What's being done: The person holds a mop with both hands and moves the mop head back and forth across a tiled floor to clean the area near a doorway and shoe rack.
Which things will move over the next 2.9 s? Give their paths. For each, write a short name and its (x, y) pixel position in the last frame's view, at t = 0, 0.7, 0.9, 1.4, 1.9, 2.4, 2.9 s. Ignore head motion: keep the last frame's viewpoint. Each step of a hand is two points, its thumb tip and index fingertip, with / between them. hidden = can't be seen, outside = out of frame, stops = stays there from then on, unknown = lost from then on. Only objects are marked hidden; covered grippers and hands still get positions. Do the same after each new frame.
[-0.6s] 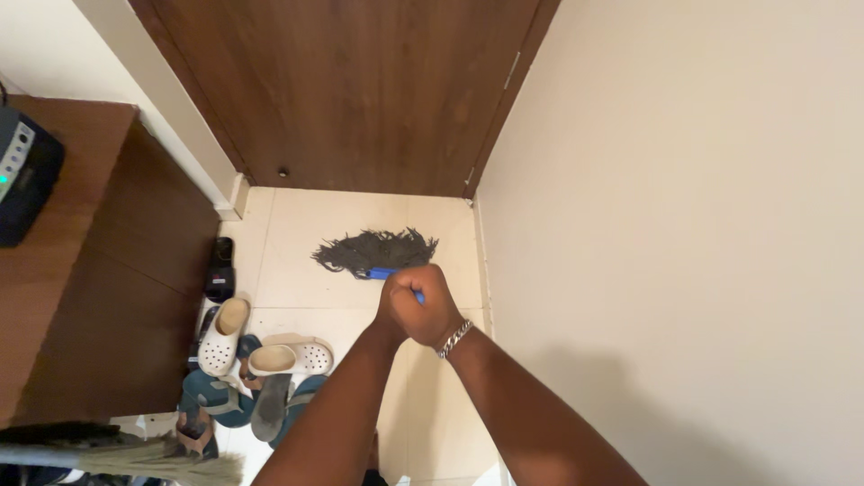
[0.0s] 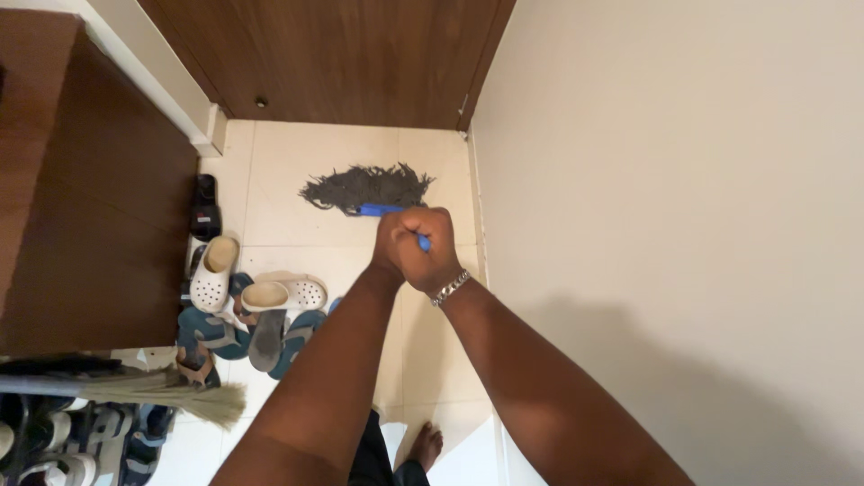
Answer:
grey string mop with blue handle: (381, 207) (385, 211) (383, 212) (353, 284) (371, 295) (368, 299) (378, 396)
left hand: (433, 235)/(427, 236) (423, 261)/(416, 264) (422, 264)/(415, 267) (428, 285)/(416, 284) (426, 348)/(409, 339) (418, 391)/(399, 389) (441, 424)/(426, 420)
right hand: (402, 230)/(416, 246) (395, 272)/(406, 283) (391, 278)/(405, 288) (384, 278)/(392, 300) (378, 367)/(393, 379) (377, 444)/(395, 454) (404, 469)/outside

